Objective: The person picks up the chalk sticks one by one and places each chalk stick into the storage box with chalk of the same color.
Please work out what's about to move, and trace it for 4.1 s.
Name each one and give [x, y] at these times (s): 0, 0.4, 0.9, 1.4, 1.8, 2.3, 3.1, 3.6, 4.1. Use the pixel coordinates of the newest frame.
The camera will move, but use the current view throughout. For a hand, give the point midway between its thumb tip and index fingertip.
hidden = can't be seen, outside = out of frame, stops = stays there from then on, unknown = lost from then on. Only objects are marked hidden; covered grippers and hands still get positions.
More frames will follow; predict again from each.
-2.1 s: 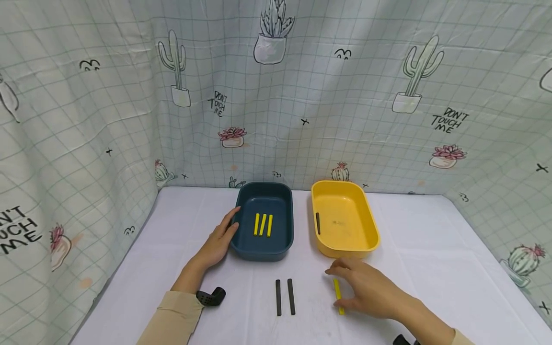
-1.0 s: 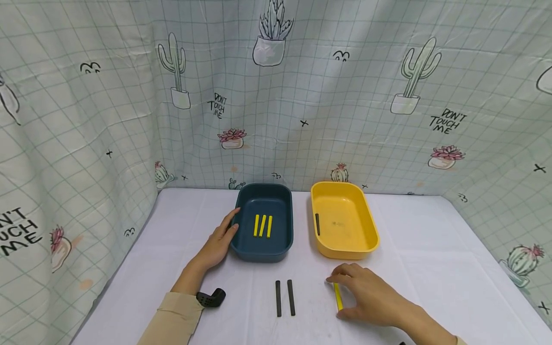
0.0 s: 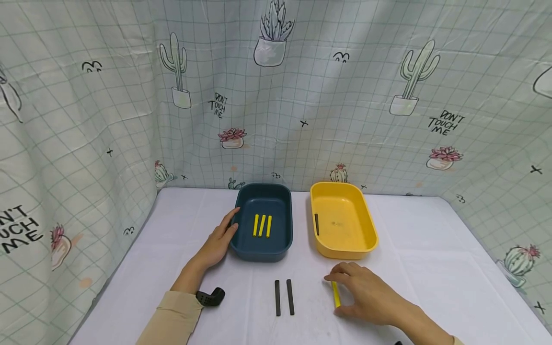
yellow chalk stick: [336, 294] [329, 288] [315, 276] [305, 265] [296, 252] [287, 237] [280, 225] stops
right hand: [329, 295] [324, 287] [311, 276] [301, 264] [293, 251] [284, 237] [278, 226] stops

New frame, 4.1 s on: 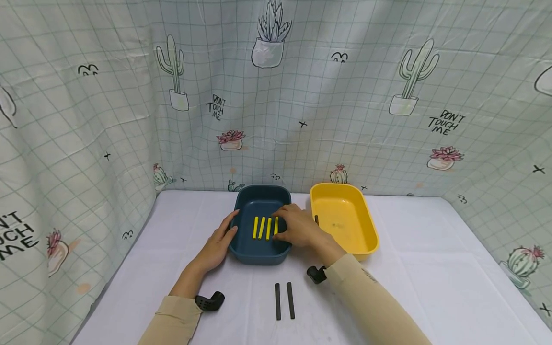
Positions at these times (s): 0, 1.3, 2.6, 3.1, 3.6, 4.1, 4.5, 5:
right hand: [275, 225] [273, 226] [272, 226] [271, 224] [273, 220] [275, 221] [282, 223] [295, 229]

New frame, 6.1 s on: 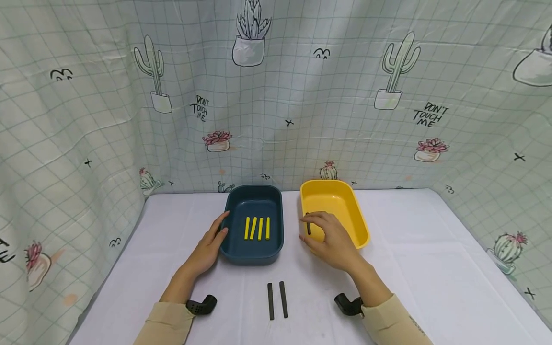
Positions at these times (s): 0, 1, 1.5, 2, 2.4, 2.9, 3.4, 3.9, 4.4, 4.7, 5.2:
right hand: [302, 228] [325, 215] [343, 209] [355, 211] [355, 214] [354, 216] stops

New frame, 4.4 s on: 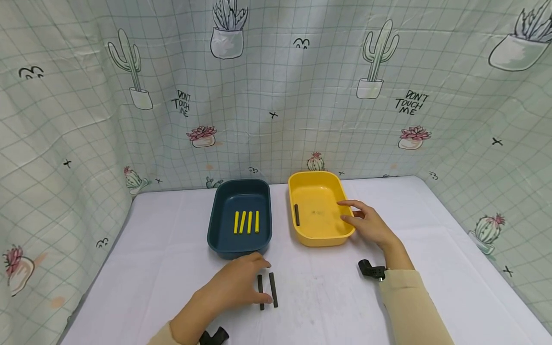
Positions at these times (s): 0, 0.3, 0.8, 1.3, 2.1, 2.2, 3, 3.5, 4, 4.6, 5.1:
black chalk stick: [273, 289] [273, 289] [273, 288] [277, 284] [292, 253] [292, 246] [298, 214] [302, 207] [306, 209] [303, 211] [304, 213]
left hand: [274, 283] [276, 285] [276, 289] [280, 284] [294, 252] [295, 245] [301, 214] [303, 208] [308, 210] [305, 213] [305, 215]

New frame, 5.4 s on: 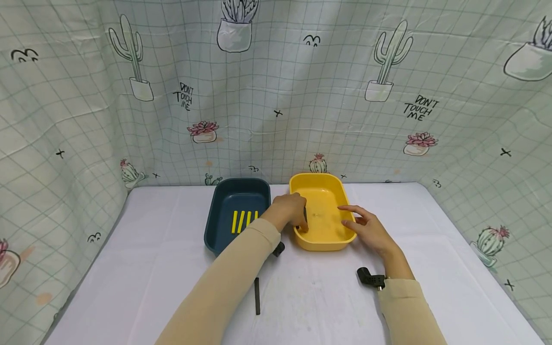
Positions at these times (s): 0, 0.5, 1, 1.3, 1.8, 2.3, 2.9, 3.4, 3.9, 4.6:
left hand: [307, 217] [308, 217] [310, 211] [311, 208] [312, 208] [306, 213] [294, 230] [286, 251] [275, 273] [263, 293]

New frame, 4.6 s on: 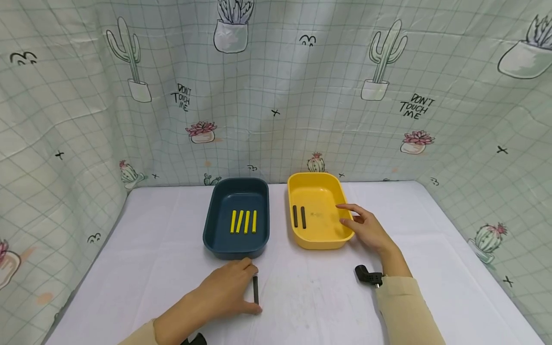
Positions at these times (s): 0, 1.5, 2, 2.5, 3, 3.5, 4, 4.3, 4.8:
black chalk stick: [256, 291] [259, 292] [271, 284] [282, 268] [290, 249] [295, 230] [301, 218] [304, 214] [308, 211]
left hand: [261, 291] [262, 292] [274, 284] [286, 268] [292, 249] [298, 230] [303, 219] [306, 215] [310, 213]

